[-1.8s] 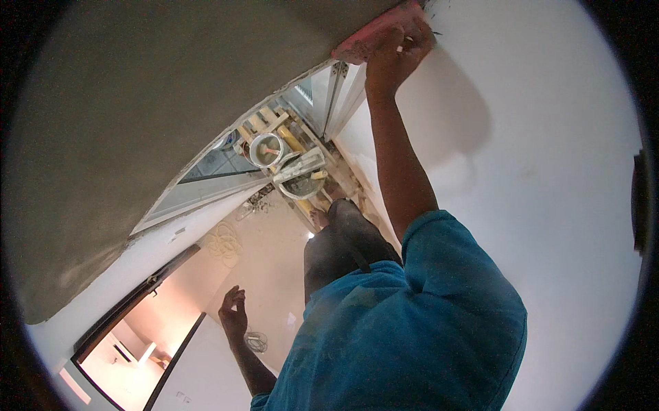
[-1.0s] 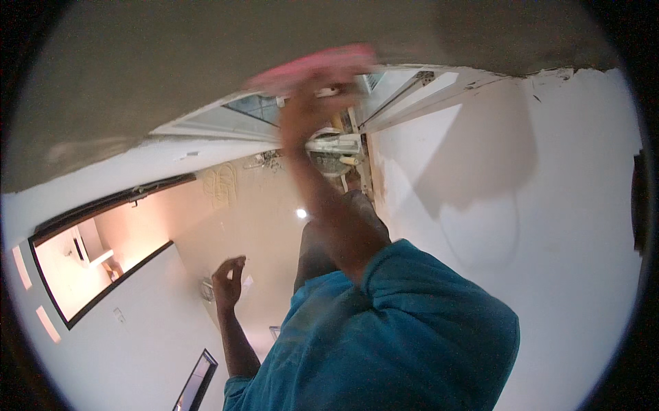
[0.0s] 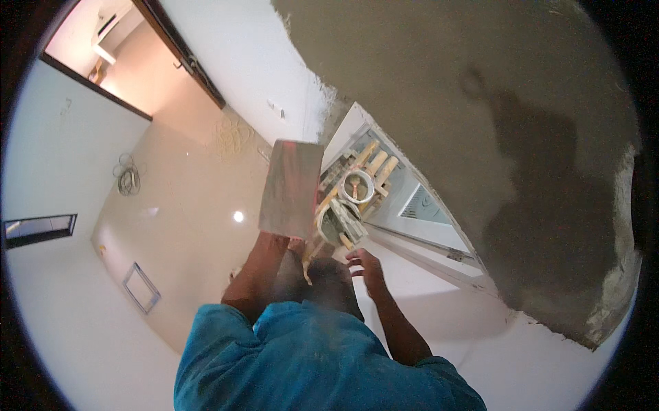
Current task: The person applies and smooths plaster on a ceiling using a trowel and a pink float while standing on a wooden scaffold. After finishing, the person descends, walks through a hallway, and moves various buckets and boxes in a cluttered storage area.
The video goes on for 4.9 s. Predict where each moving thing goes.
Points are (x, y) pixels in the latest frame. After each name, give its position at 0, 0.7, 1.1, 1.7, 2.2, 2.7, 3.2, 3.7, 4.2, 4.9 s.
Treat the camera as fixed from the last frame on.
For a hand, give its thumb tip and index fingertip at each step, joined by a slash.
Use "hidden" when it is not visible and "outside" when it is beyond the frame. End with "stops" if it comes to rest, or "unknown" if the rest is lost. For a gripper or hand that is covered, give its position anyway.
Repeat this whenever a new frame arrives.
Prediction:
pink plastering float: (291, 190) (281, 195) (265, 218) (256, 229) (306, 239) (344, 254) (329, 261) (331, 257) (346, 235) (343, 205)
left hand: (293, 180)/(302, 171) (302, 196)/(298, 180) (252, 216)/(261, 204) (262, 224)/(258, 211) (288, 235)/(301, 227) (325, 252)/(331, 247) (314, 260)/(318, 256) (321, 259)/(322, 259) (294, 264)/(297, 263) (260, 257)/(262, 260)
right hand: (359, 249)/(347, 256) (376, 244)/(376, 245) (374, 250)/(371, 251) (370, 253)/(370, 254) (354, 269)/(355, 271) (362, 271)/(362, 273) (347, 279)/(349, 278) (343, 267)/(339, 265) (353, 236)/(353, 238) (341, 222)/(344, 222)

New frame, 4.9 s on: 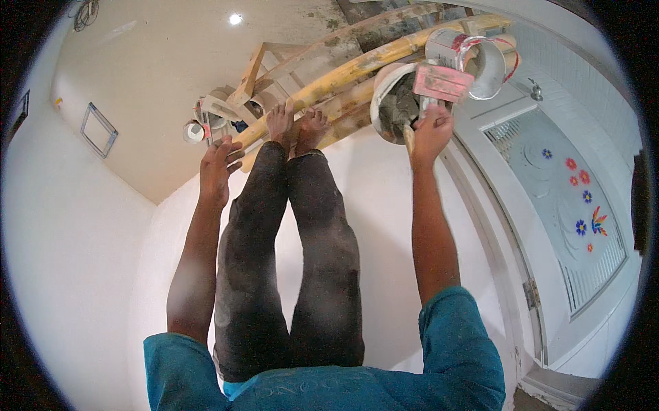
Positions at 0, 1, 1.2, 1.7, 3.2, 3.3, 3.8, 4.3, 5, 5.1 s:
left hand: (227, 140)/(232, 138) (253, 81)/(246, 86) (253, 84)/(247, 90) (257, 86)/(248, 87) (248, 82)/(244, 87) (249, 82)/(245, 87) (246, 78)/(237, 85) (250, 77)/(243, 82) (194, 45)/(200, 46) (186, 32)/(193, 33)
right hand: (423, 109)/(426, 110) (360, 112)/(376, 117) (360, 116)/(376, 120) (356, 109)/(363, 109) (324, 141)/(350, 141) (324, 142)/(350, 140) (322, 139)/(344, 139) (324, 138)/(339, 141) (194, 117)/(200, 114) (191, 107)/(197, 104)

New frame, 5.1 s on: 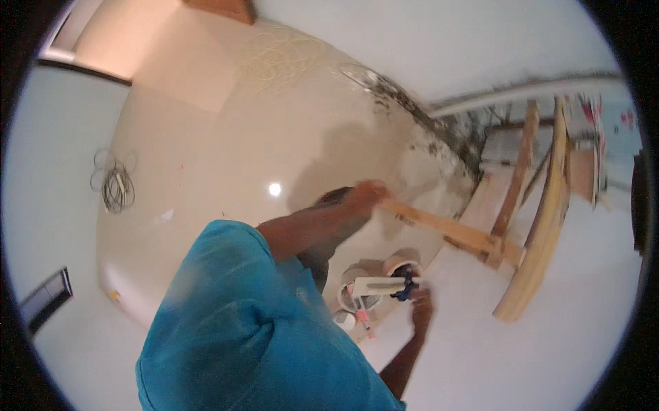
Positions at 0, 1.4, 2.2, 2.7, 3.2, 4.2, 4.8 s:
left hand: (384, 200)/(390, 200) (99, 49)/(100, 51) (117, 16)/(117, 18) outside outside outside outside
right hand: (419, 297)/(419, 291) outside outside outside outside outside outside

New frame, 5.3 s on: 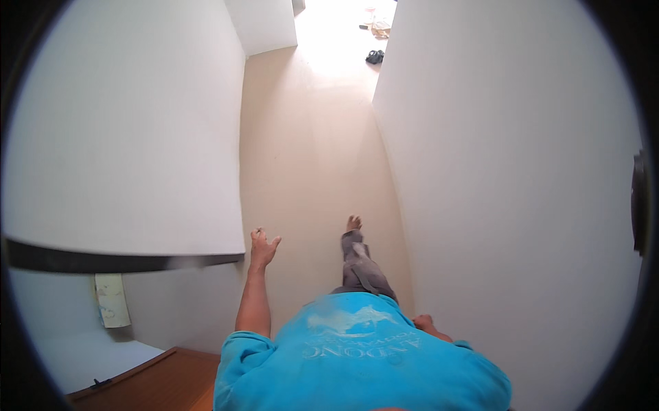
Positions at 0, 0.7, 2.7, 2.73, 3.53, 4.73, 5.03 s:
left hand: (280, 241)/(261, 232) (271, 155)/(257, 166) outside outside outside outside outside
right hand: (414, 320)/(416, 320) (374, 76)/(375, 80) outside outside outside outside outside

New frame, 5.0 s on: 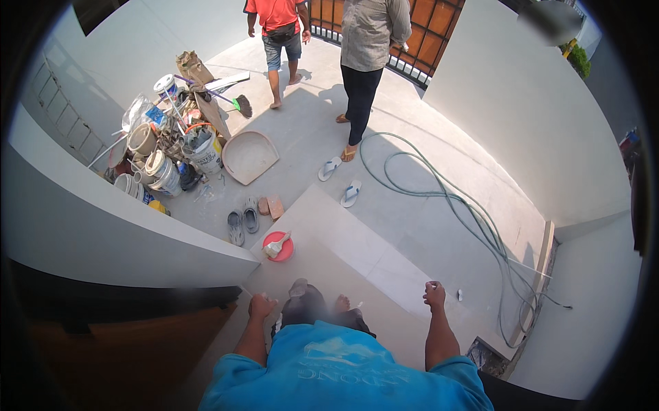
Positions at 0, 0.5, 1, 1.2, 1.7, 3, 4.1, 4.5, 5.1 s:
left hand: (276, 303)/(269, 302) (273, 264)/(267, 268) (257, 224)/(254, 226) (267, 240)/(264, 244) (268, 212)/(264, 220) (270, 223)/(268, 232) (244, 225)/(248, 229) (208, 211)/(213, 212) (186, 224)/(189, 225)
right hand: (426, 284)/(427, 285) (401, 245)/(402, 246) (374, 187)/(376, 189) (362, 160)/(364, 162) (339, 130)/(341, 131) (329, 135)/(332, 136) (296, 124)/(300, 126) (274, 127)/(278, 128) (190, 137)/(191, 137)

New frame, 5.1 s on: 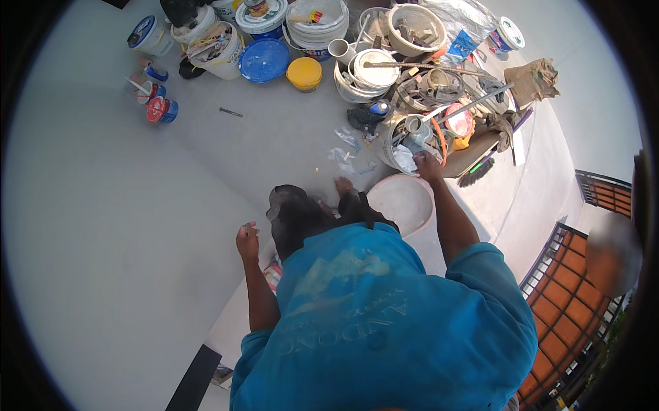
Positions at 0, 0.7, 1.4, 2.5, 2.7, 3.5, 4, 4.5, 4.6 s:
left hand: (251, 228)/(255, 227) (194, 177)/(198, 178) (210, 91)/(209, 95) (173, 83)/(171, 86) (164, 97)/(162, 100) (154, 98)/(154, 104) (147, 106)/(147, 110) (127, 82)/(127, 86) (126, 75)/(126, 78)
right hand: (413, 159)/(415, 156) (354, 136)/(358, 140) (348, 70)/(359, 71) (301, 79)/(322, 77) (324, 48)/(343, 43) (288, 69)/(293, 72) (269, 52)/(274, 54) (212, 69)/(219, 70) (207, 72)/(214, 73)

